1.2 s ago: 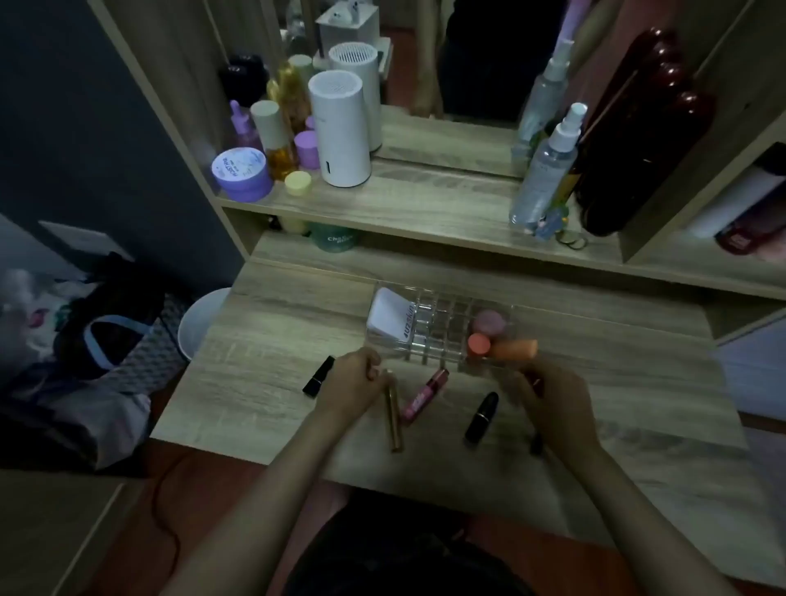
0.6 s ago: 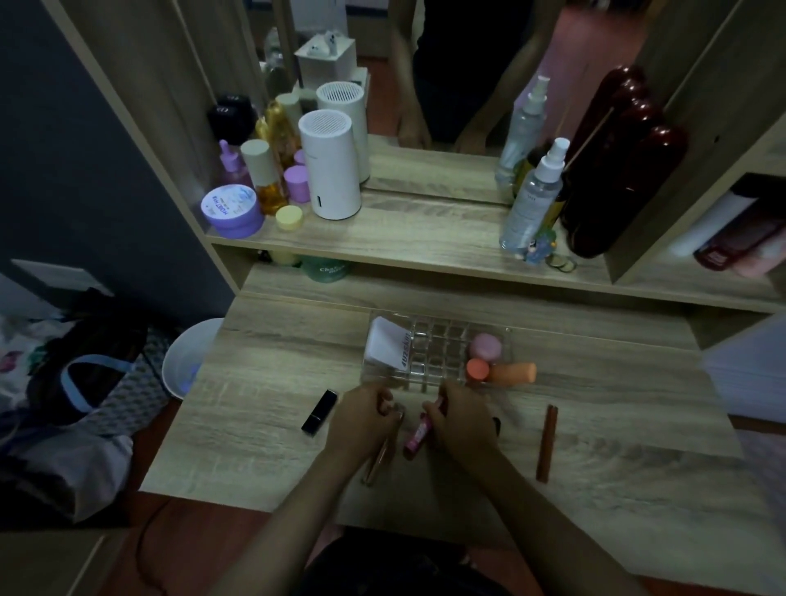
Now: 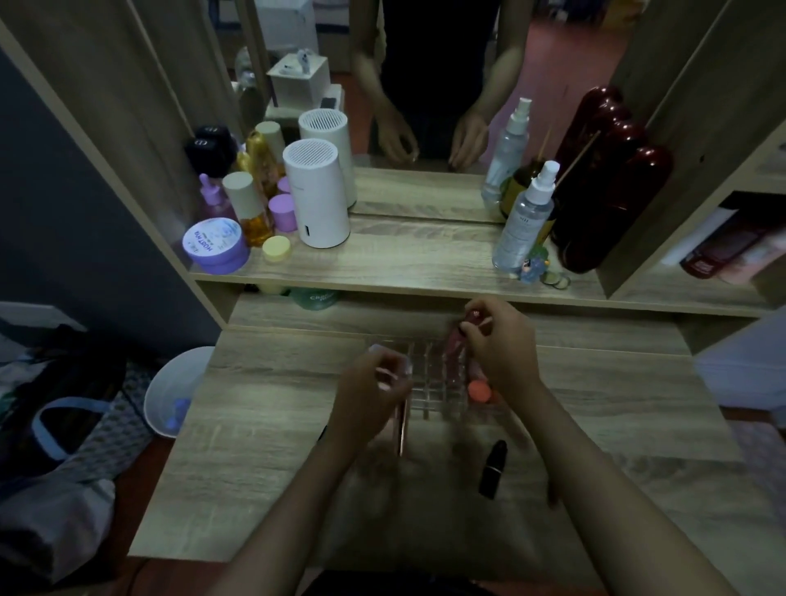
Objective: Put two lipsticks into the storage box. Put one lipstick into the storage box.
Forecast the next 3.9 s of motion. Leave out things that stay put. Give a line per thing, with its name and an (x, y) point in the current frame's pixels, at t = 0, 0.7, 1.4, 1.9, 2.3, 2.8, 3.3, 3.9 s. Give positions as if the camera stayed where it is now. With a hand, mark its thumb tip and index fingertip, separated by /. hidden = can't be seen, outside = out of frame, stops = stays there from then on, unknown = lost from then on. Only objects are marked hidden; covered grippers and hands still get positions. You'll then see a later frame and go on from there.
slim gold lipstick: (403, 420) (418, 322) (420, 346) stops
pink lipstick: (457, 342) (438, 350) stops
slim reddish-brown lipstick: (553, 489) (553, 489) (553, 489) (570, 472) (620, 405) (471, 349) (458, 354) (455, 353)
left hand: (407, 378)/(402, 366) (422, 314)/(424, 298) (422, 337)/(427, 322) (421, 338)/(417, 316) (365, 359)/(360, 342) (361, 391)/(358, 371) (358, 390)/(359, 371) (330, 412)/(333, 388)
right hand: (465, 324)/(465, 311) (445, 346)/(436, 331) (581, 356)/(579, 347) (552, 454)/(558, 426) (606, 393)/(614, 365) (484, 337)/(482, 318) (470, 342)/(464, 330) (466, 343)/(461, 319)

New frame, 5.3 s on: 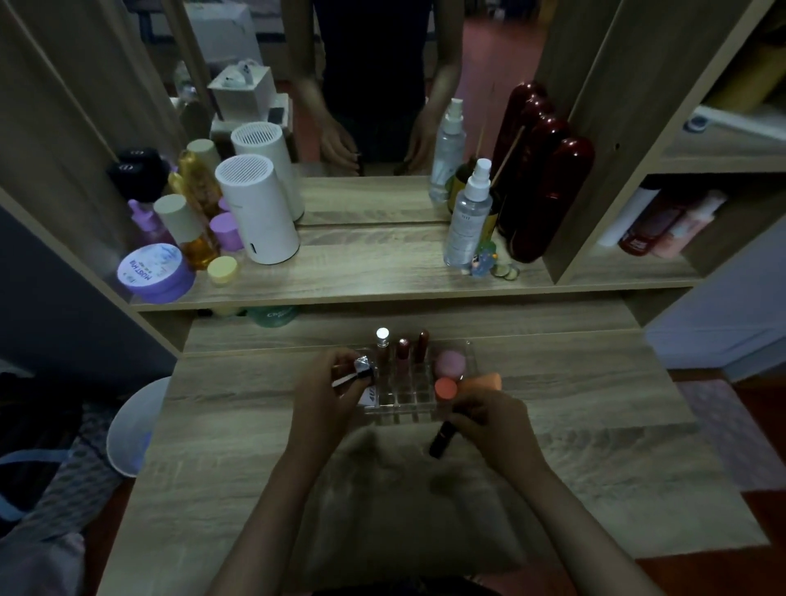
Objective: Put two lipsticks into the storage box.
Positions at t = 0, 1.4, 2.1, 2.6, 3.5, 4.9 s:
square black lipstick: (351, 375) (382, 373) stops
black bullet-shaped lipstick: (446, 434) (404, 373) stops
left hand: (366, 379)/(364, 362) (378, 382)/(383, 364) (371, 372)/(363, 349) (371, 397)/(369, 376) (373, 415)/(369, 395) (387, 336)/(389, 323)
right hand: (452, 418)/(451, 408) (402, 365)/(392, 357) (405, 337)/(397, 332) (400, 344)/(396, 331) (426, 343)/(423, 332) (425, 344)/(425, 332)

